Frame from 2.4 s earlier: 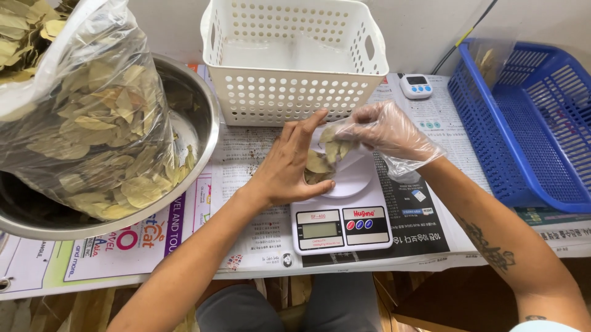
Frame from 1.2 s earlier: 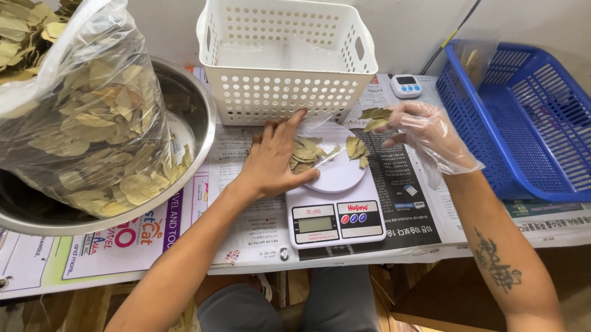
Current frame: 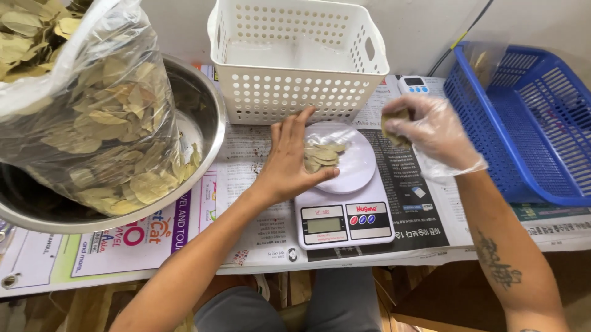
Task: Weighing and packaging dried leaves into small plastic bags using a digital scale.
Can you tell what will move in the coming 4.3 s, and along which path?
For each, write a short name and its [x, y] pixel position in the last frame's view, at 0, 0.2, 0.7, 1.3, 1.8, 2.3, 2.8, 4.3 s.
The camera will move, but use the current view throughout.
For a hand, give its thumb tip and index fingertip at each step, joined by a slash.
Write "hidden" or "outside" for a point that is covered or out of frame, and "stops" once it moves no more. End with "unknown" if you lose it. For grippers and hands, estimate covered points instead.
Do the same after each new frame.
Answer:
small clear bag of dried leaves: [323, 154] [327, 163] [327, 163] [327, 163] [327, 163] [342, 166] [325, 162] [325, 142]
handful of dried leaves: [396, 127] [393, 109] [224, 98] hidden hidden hidden hidden hidden
left hand: [340, 177]/[313, 108] [303, 155]/[297, 112] [303, 140]/[304, 121] [305, 150]/[302, 123] [326, 172]/[320, 136] [325, 177]/[315, 147] [317, 143]/[307, 140] [325, 155]/[304, 98]
right hand: [384, 132]/[380, 117] [380, 115]/[378, 96] [208, 87]/[198, 58] [9, 26]/[40, 18] [313, 80]/[286, 62] [403, 137]/[389, 131] [350, 155]/[338, 139] [330, 121]/[332, 117]

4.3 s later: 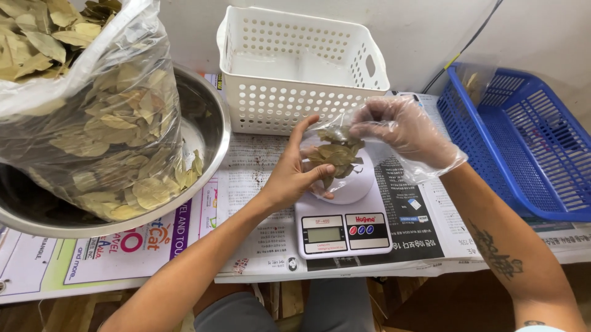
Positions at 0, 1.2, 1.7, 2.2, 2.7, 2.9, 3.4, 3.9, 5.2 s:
small clear bag of dried leaves: [335, 155] [341, 158] [339, 170] [340, 162] [344, 162] [341, 161] [339, 155] [342, 159] [327, 145]
left hand: [335, 167]/[315, 112] [339, 163]/[331, 153] [339, 166]/[331, 163] [339, 165]/[330, 139] [343, 165]/[342, 144] [340, 161]/[338, 142] [335, 160]/[327, 148] [336, 164]/[332, 144] [323, 145]/[312, 133]
right hand: [341, 134]/[343, 131] [352, 116]/[349, 123] [341, 157]/[334, 146] [370, 134]/[345, 122] [355, 129]/[337, 139] [353, 122]/[339, 124] [373, 92]/[362, 96] [331, 120]/[333, 127] [348, 118]/[352, 108]

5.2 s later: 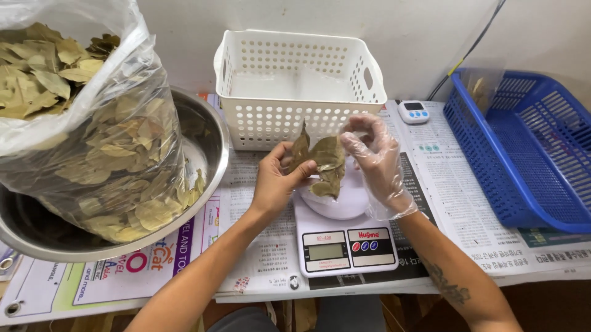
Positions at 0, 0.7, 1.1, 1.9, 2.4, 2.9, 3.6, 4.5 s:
small clear bag of dried leaves: [319, 160] [334, 157] [428, 146] [536, 96] [510, 97] [504, 94] [511, 90] [551, 86]
small clear bag of dried leaves: [481, 90] [481, 90] [481, 90] hidden hidden hidden hidden [499, 99]
left hand: [319, 159]/[308, 146] [324, 154]/[321, 152] [414, 156]/[400, 165] [523, 105]/[512, 99] [507, 84]/[502, 65] [486, 79]/[487, 75] [491, 93]/[513, 55] [509, 92]/[523, 55]
right hand: [341, 131]/[347, 120] [326, 158]/[329, 152] [433, 148]/[424, 143] [545, 112]/[542, 106] [513, 108]/[518, 104] [493, 120]/[514, 109] [483, 128]/[479, 111] [568, 77]/[574, 75]

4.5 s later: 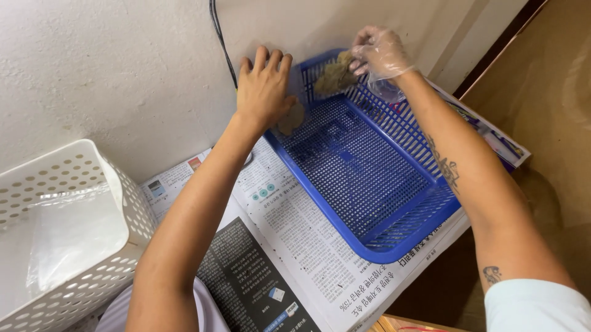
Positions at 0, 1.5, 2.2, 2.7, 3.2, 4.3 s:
small clear bag of dried leaves: [334, 74] [329, 85] [321, 83] [328, 87] stops
small clear bag of dried leaves: [291, 116] [293, 106] [289, 101] [304, 82] [347, 63] [306, 110]
left hand: [300, 99]/[287, 59] [269, 85]/[268, 69] [259, 70]/[269, 71] [285, 43]/[294, 48] [264, 71]/[272, 69] [257, 85]/[274, 71]
right hand: [347, 55]/[349, 52] [344, 66]/[345, 65] [338, 90]/[341, 70] [304, 84]/[311, 66] [366, 47]/[363, 51] [315, 101]/[315, 104]

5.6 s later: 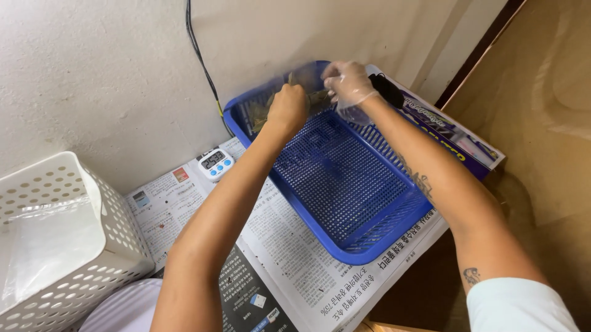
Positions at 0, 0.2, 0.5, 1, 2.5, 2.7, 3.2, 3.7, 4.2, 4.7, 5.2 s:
small clear bag of dried leaves: [300, 87] [302, 85] [308, 88] [306, 97] [296, 112] stops
empty small clear plastic bag: hidden hidden hidden hidden hidden hidden [21, 250] outside outside outside outside
left hand: [294, 103]/[298, 108] [290, 107]/[297, 109] [292, 98]/[291, 86] [283, 90]/[287, 77] outside outside [34, 283]/[5, 252] outside outside outside outside
right hand: [328, 81]/[324, 81] [335, 74]/[334, 58] [320, 101]/[322, 85] [305, 118]/[315, 104] [54, 299]/[84, 266] outside [50, 275]/[39, 258] outside outside outside outside

